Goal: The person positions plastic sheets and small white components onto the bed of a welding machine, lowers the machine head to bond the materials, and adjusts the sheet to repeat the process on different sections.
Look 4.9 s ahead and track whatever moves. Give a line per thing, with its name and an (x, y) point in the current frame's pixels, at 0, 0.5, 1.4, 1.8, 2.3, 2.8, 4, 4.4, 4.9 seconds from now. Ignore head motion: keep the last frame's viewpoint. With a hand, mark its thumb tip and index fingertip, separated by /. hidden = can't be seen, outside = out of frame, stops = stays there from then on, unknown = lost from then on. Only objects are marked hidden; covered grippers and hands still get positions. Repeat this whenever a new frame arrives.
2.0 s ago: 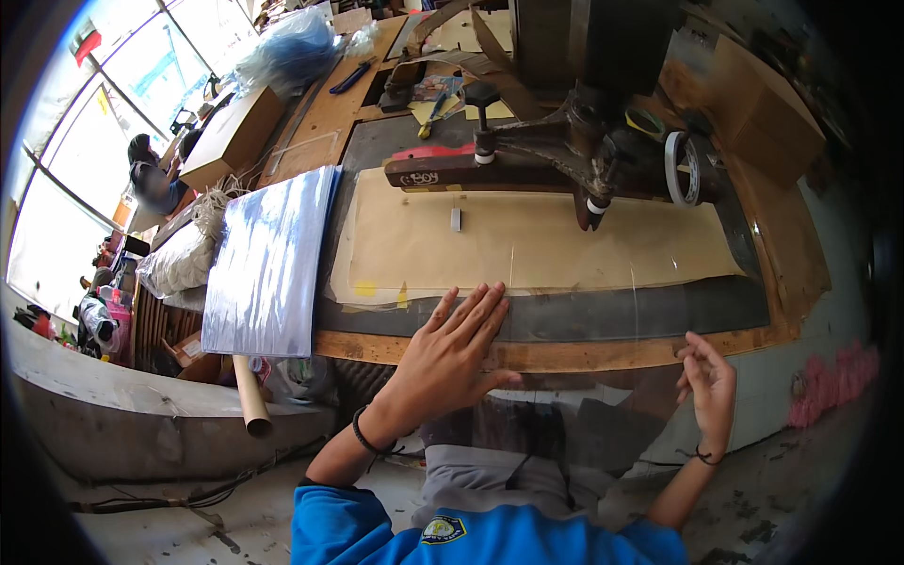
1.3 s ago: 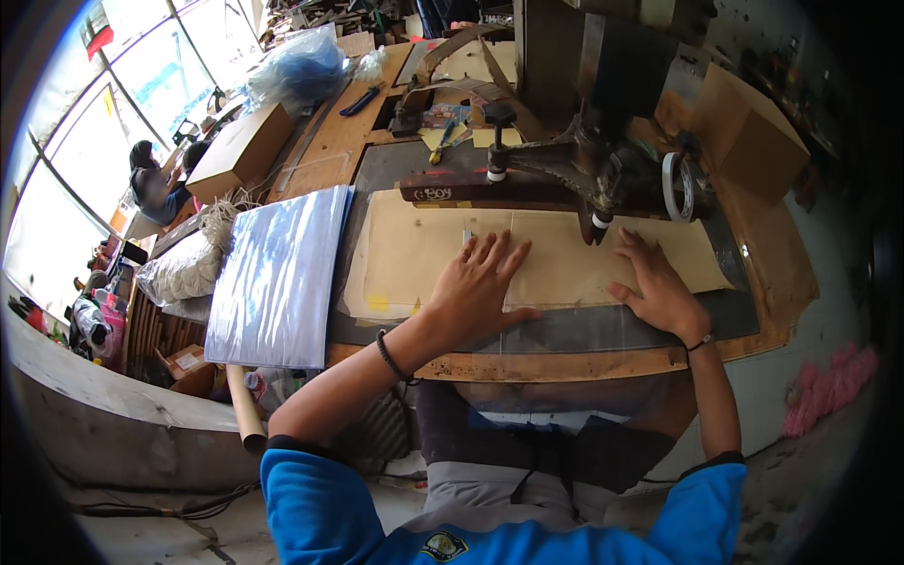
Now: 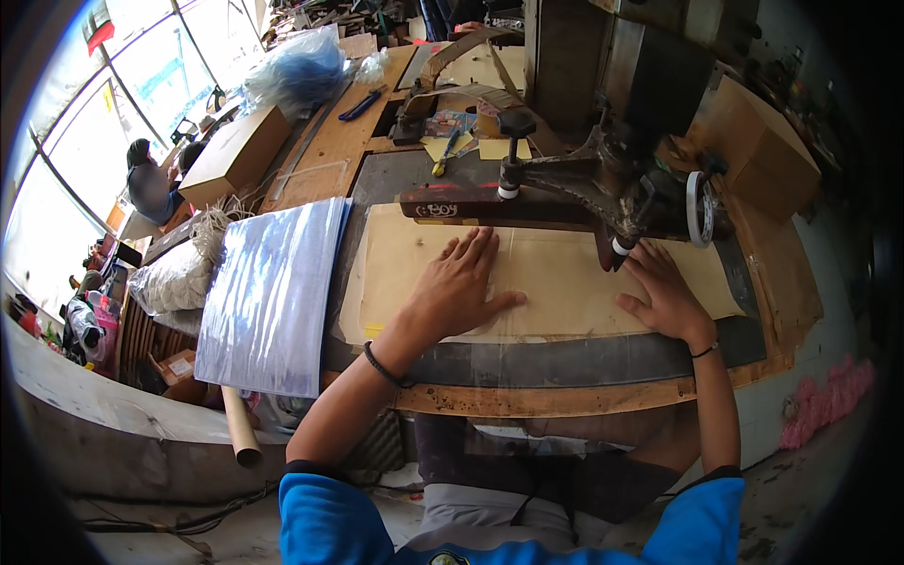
left hand: (519, 296)/(486, 233) (507, 291)/(495, 240) (506, 297)/(480, 234) (476, 308)/(462, 236) (479, 288)/(477, 249) (502, 316)/(484, 242) (508, 319)/(494, 241) unknown
right hand: (619, 301)/(622, 258) (619, 304)/(621, 254) (627, 287)/(640, 244) (644, 299)/(648, 264) stops

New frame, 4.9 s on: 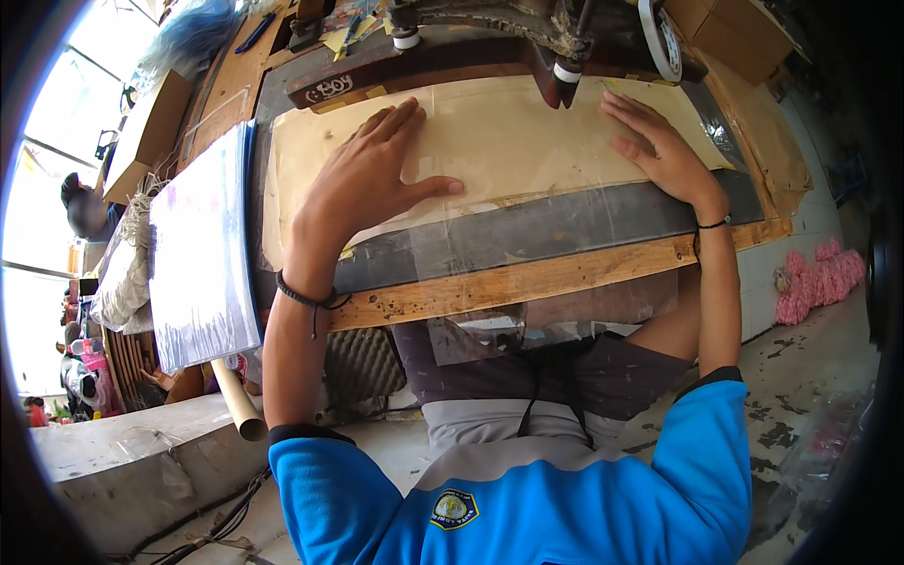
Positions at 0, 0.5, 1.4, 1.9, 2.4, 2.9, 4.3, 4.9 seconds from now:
clear plastic sheet: (523, 205) (524, 203) (517, 203) (515, 206) (514, 204) (513, 205) (518, 196) (587, 172)
left hand: (454, 188)/(412, 107) (452, 182)/(407, 107) (452, 186)/(407, 109) (456, 188)/(410, 109) (452, 186)/(409, 108) (453, 190)/(409, 109) (444, 179)/(413, 120) (414, 85)/(416, 98)
right hand: (615, 145)/(605, 106) (615, 144)/(606, 106) (617, 147)/(606, 110) (625, 157)/(614, 112) (628, 163)/(620, 116) (628, 162)/(621, 118) (617, 179)/(624, 107) (761, 117)/(755, 117)

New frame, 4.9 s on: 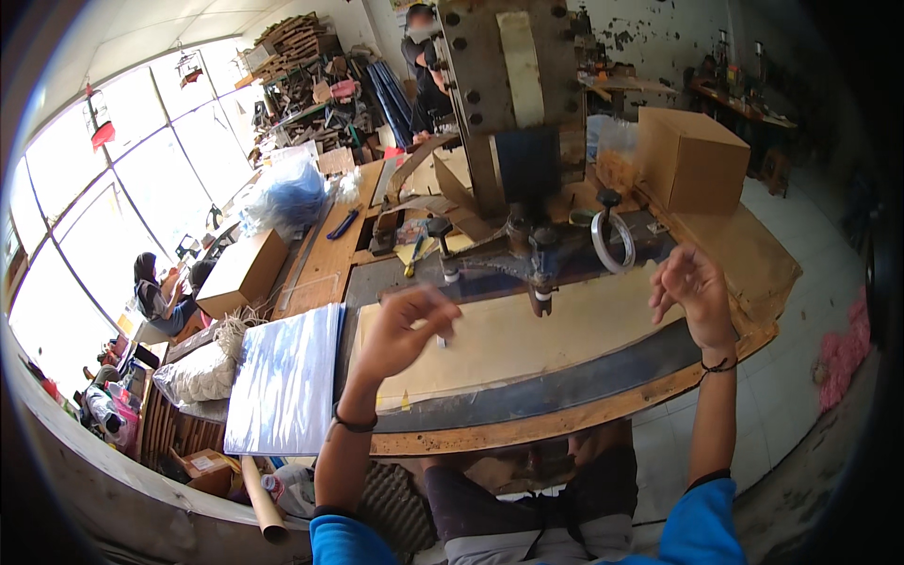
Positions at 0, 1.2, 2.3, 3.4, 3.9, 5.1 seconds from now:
clear plastic sheet: (544, 353) (522, 304) (534, 421) (529, 381) stops
left hand: (453, 310)/(454, 316) (378, 275)/(378, 298) (456, 384)/(441, 386) (504, 355)/(472, 314) (496, 345)/(461, 302) (488, 344)/(462, 308)
right hand: (666, 275)/(667, 275) (636, 220)/(621, 220) (624, 333)/(625, 315) (569, 340)/(552, 309) (565, 340)/(559, 309) (574, 332)/(569, 302)

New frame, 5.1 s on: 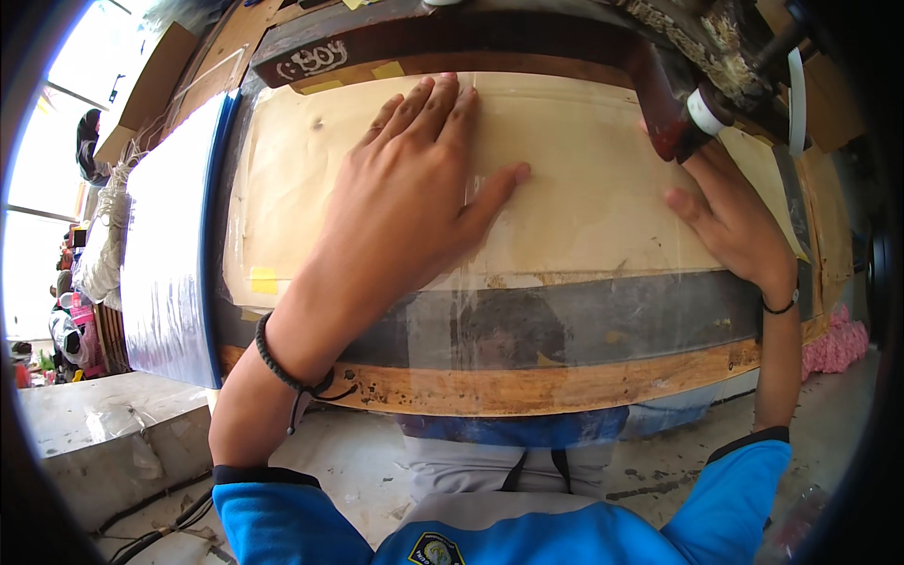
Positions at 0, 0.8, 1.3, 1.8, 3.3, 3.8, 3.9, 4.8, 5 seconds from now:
left hand: (509, 172)/(459, 85) (505, 183)/(453, 91) (418, 224)/(402, 103) (436, 203)/(436, 114) (447, 170)/(426, 91) (454, 165)/(424, 89) (456, 166)/(422, 86) (459, 155)/(425, 85) (459, 156)/(423, 85)
right hand: (666, 196)/(664, 136) (667, 205)/(668, 138) (682, 205)/(680, 138) (683, 202)/(677, 133) (697, 205)/(693, 135) (700, 213)/(697, 142) (697, 211)/(698, 141) (700, 212)/(705, 149) unknown

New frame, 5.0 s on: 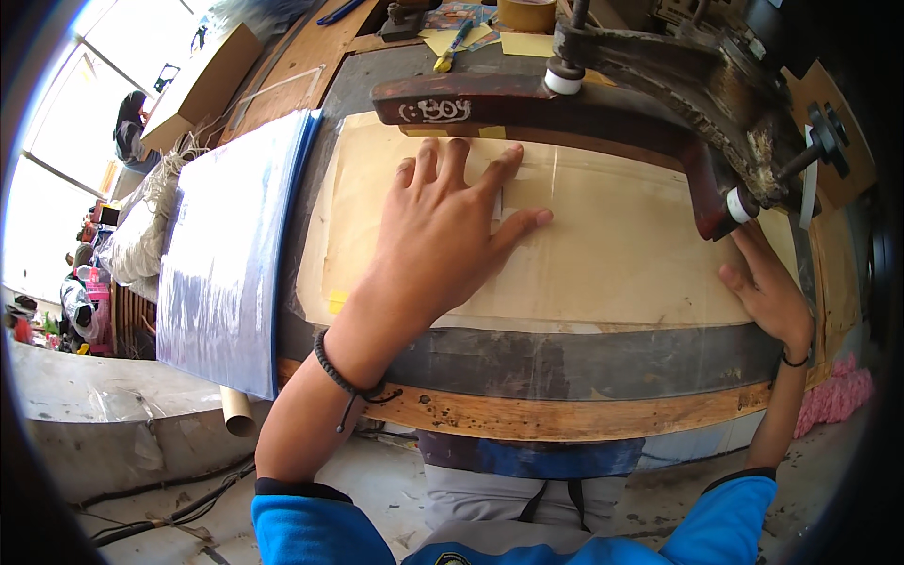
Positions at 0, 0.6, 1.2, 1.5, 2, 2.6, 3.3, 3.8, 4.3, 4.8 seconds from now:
left hand: (537, 215)/(508, 145) (537, 214)/(508, 143) (535, 209)/(507, 142) (533, 208)/(508, 141) (526, 204)/(496, 142) (527, 208)/(500, 144) (483, 274)/(458, 147) (463, 284)/(445, 155) (467, 283)/(445, 160) (490, 295)/(477, 163)

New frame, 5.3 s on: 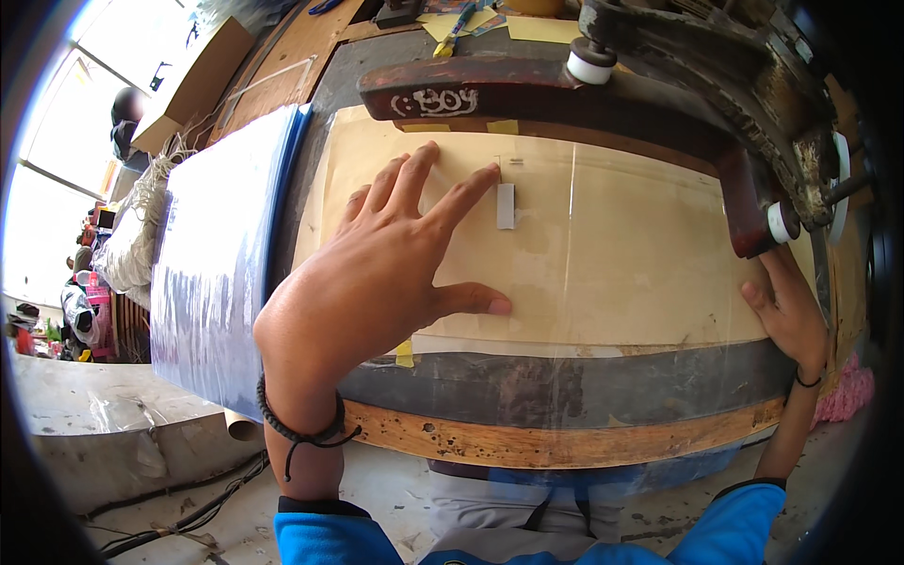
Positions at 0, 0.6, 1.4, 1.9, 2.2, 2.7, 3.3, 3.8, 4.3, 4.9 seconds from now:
left hand: (495, 315)/(486, 169) (474, 311)/(505, 192) (478, 297)/(504, 200) (480, 300)/(503, 202) (481, 297)/(502, 204) (481, 267)/(498, 215) (484, 259)/(506, 211) (483, 267)/(507, 211) (517, 254)/(523, 215) (582, 298)/(567, 205)

